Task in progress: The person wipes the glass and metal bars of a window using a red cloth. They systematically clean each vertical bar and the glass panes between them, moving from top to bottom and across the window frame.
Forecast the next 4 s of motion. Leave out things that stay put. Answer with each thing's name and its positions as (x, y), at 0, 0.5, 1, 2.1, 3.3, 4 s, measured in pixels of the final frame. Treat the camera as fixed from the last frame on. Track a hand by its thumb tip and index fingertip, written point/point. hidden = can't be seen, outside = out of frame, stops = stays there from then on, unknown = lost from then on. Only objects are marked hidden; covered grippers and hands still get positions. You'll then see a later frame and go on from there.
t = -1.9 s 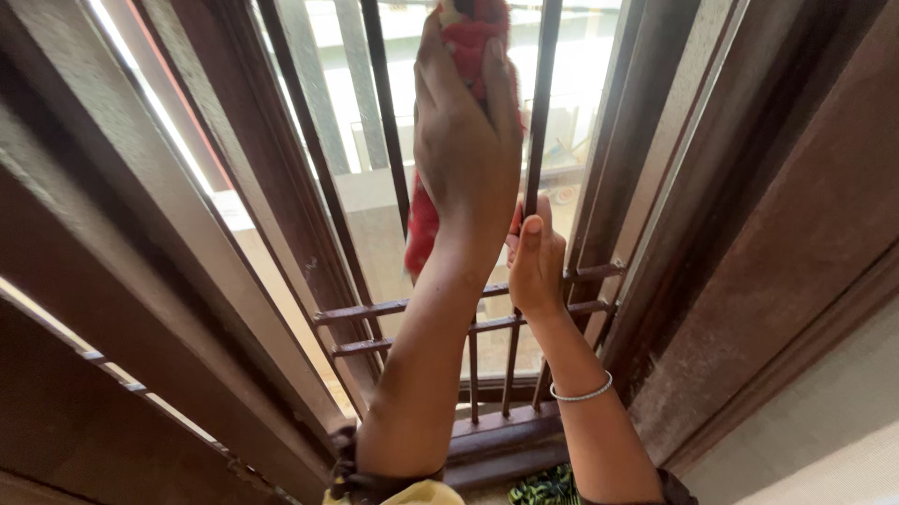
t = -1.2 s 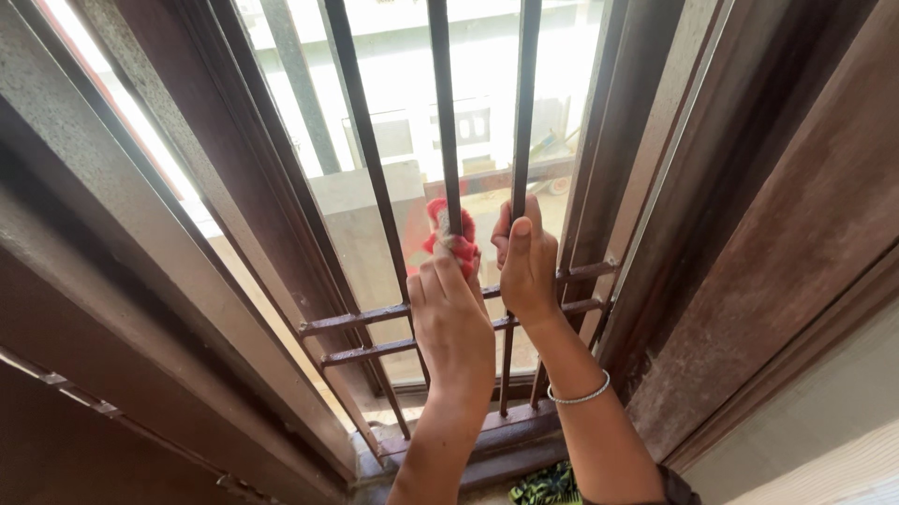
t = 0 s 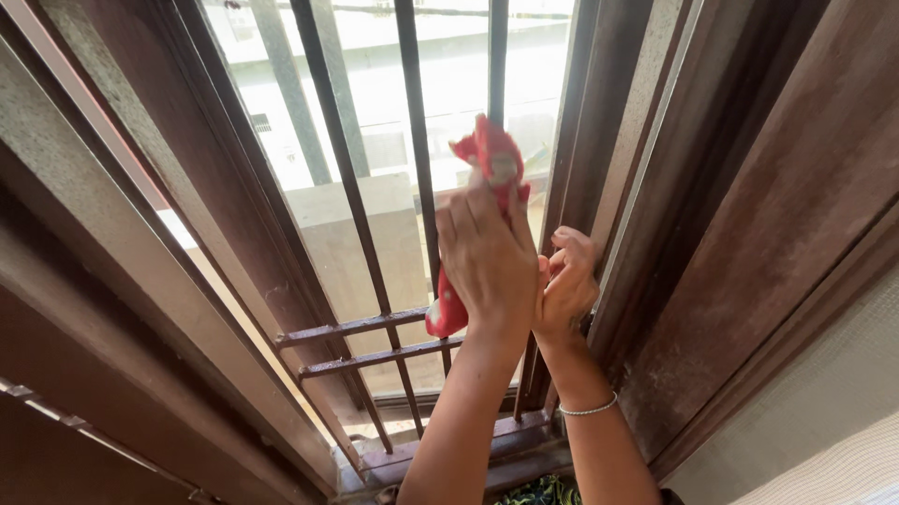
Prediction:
red patterned cloth: (486, 182) (483, 273) (476, 188) (537, 256) (249, 105) (345, 325)
left hand: (520, 190)/(487, 182) (496, 322)/(491, 286) (581, 76)/(607, 9) (578, 295)/(532, 261) (271, 113)/(213, 112) (374, 356)/(328, 362)
right hand: (540, 253)/(562, 234) (543, 257)/(562, 234) (558, 276)/(568, 242) (575, 291)/(576, 250) (485, 245)/(510, 224) (487, 245)/(506, 242)

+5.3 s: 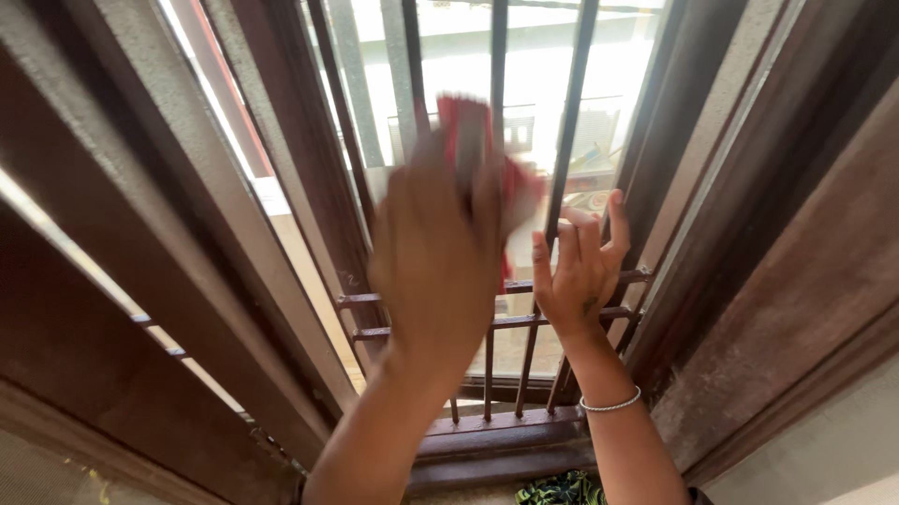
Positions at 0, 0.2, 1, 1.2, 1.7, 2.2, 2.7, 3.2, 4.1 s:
red patterned cloth: (482, 161) (463, 127) (493, 268) (558, 141) (549, 282) (623, 294) (636, 50) (594, 247) (507, 214)
left hand: (511, 169)/(442, 127) (527, 24)/outside (540, 297)/(483, 232) (590, 114)/(595, 38) (546, 286)/(530, 255) (593, 317)/(594, 272) (515, 375)/(517, 349) (534, 401)/(540, 405) (507, 409)/(505, 396)
right hand: (536, 231)/(556, 225) (537, 231)/(552, 226) (535, 229)/(552, 228) (524, 250)/(553, 206) (628, 257)/(618, 233) (585, 345)/(615, 300) (611, 66)/(666, 40) (594, 277)/(609, 257) (510, 247)/(506, 243)

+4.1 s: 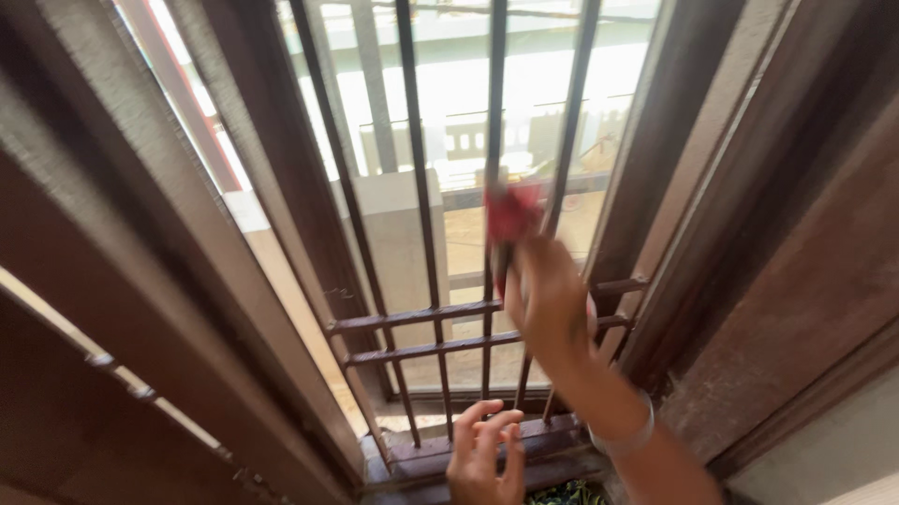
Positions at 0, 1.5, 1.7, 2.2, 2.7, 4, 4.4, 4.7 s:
red patterned cloth: (511, 224) (451, 282) (344, 205) (379, 174) (398, 301) (395, 274) (412, 248) (435, 54)
left hand: (513, 425)/(511, 411) (469, 322)/(442, 290) (363, 211)/(297, 183) (378, 158)/(317, 129) (393, 298)/(342, 283) (401, 280)/(358, 265) (425, 258)/(349, 204) (412, 98)/(414, 72)
right hand: (515, 258)/(511, 254) (481, 191)/(482, 144) (483, 187)/(484, 138) (480, 193)/(485, 147) (481, 194)/(486, 147) (483, 199)/(486, 154) (482, 201)/(510, 153) (478, 200)/(535, 151)

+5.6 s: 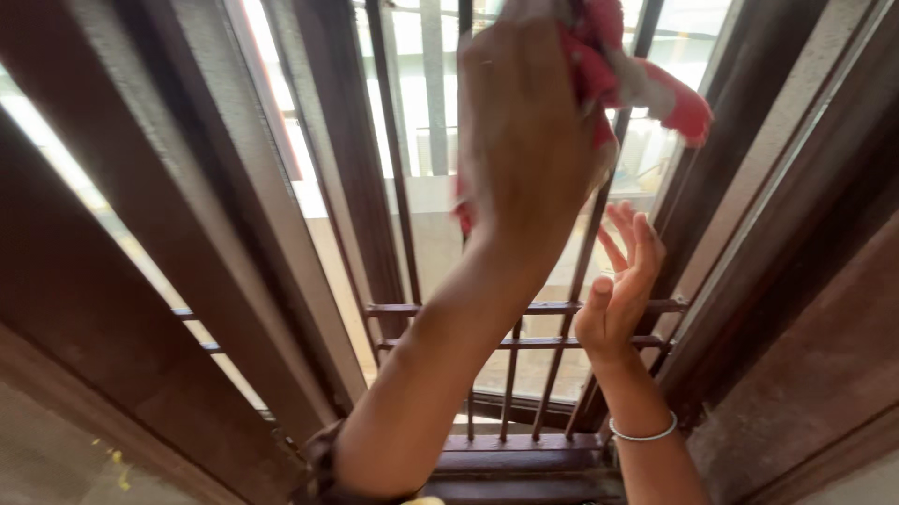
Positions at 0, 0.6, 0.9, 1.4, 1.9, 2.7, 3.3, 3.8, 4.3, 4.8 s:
red patterned cloth: (604, 84) (542, 320) (649, 149) (616, 230) (659, 374) (637, 224) (683, 241) (655, 197) (629, 289) (458, 386)
left hand: (597, 109)/(560, 13) (550, 343)/(523, 291) (619, 190)/(610, 116) (608, 235)/(588, 187) (629, 415)/(617, 337) (592, 475)/(583, 445) outside/(484, 503) outside/(448, 489) outside/(468, 484) (463, 412)/(430, 373)
right hand: (605, 284)/(640, 217) (616, 302)/(646, 221) (640, 307)/(667, 230) (648, 328)/(650, 272) (638, 398)/(649, 366) (643, 197)/(670, 217) (680, 250)/(727, 240) (649, 180)/(689, 158) (629, 288)/(646, 274) (521, 401)/(461, 381)

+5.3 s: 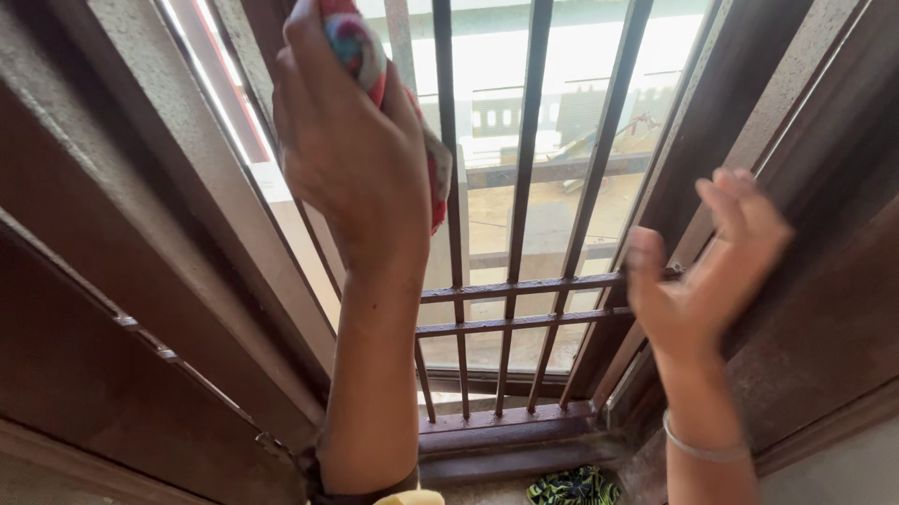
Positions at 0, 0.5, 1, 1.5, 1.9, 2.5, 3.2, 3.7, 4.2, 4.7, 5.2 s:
red patterned cloth: (379, 84) (408, 274) (502, 123) (481, 278) (522, 198) (534, 259) (637, 134) (595, 262) (727, 103) (657, 246) (390, 245)
left hand: (390, 58)/(313, 8) (417, 258)/(375, 238) (501, 32)/outside (477, 243)/(444, 230) (542, 180)/(459, 148) (546, 256)/(501, 231) (648, 113)/(612, 100) (597, 266)/(567, 239) (688, 94)/(678, 67) (645, 256)/(627, 227) (398, 256)/(335, 232)
right hand: (642, 222)/(710, 177) (625, 215)/(668, 177) (624, 221)/(664, 193) (626, 223)/(664, 193) (630, 225)/(669, 197) (625, 227)/(664, 199) (626, 244)/(655, 210) (669, 278)/(657, 201) (669, 305)/(696, 235) (710, 358)/(688, 304) (620, 207)/(684, 155)

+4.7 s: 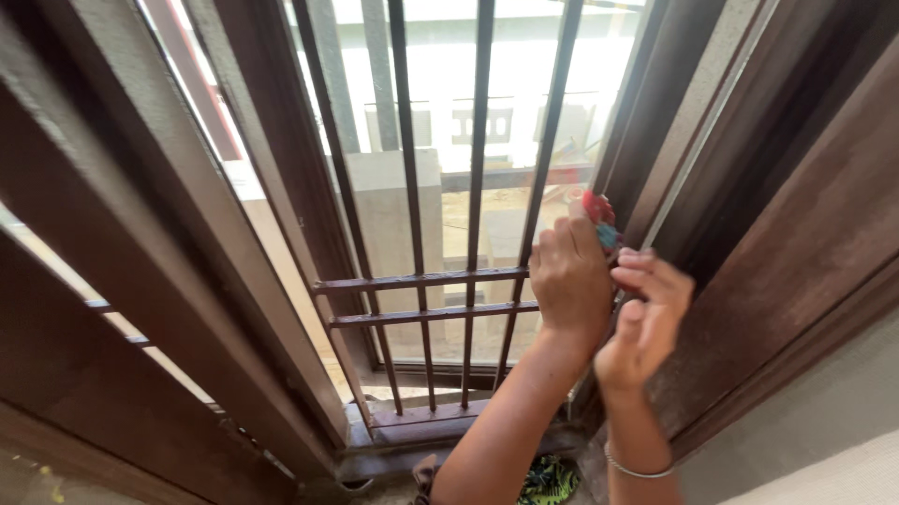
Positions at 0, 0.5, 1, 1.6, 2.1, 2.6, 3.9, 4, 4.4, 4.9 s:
red patterned cloth: (601, 227) (359, 211) (381, 183) (374, 216) (446, 218) (487, 213) (551, 176) (543, 238) (530, 239) (601, 202)
left hand: (591, 237)/(575, 210) (366, 221)/(309, 198) (384, 175)/(336, 142) (396, 201)/(327, 169) (442, 202)/(409, 185) (498, 203)/(465, 170) (562, 177)/(538, 132) (536, 234)/(515, 188) (594, 248)/(503, 201) (594, 199)/(609, 148)
right hand: (635, 313)/(621, 272) (566, 189)/(622, 147) (586, 192)/(600, 164) (584, 194)/(596, 160) (586, 194)/(595, 163) (589, 189)/(603, 159) (634, 222)/(614, 158) (647, 220)/(618, 156) (650, 224)/(623, 162) (611, 277)/(618, 240)

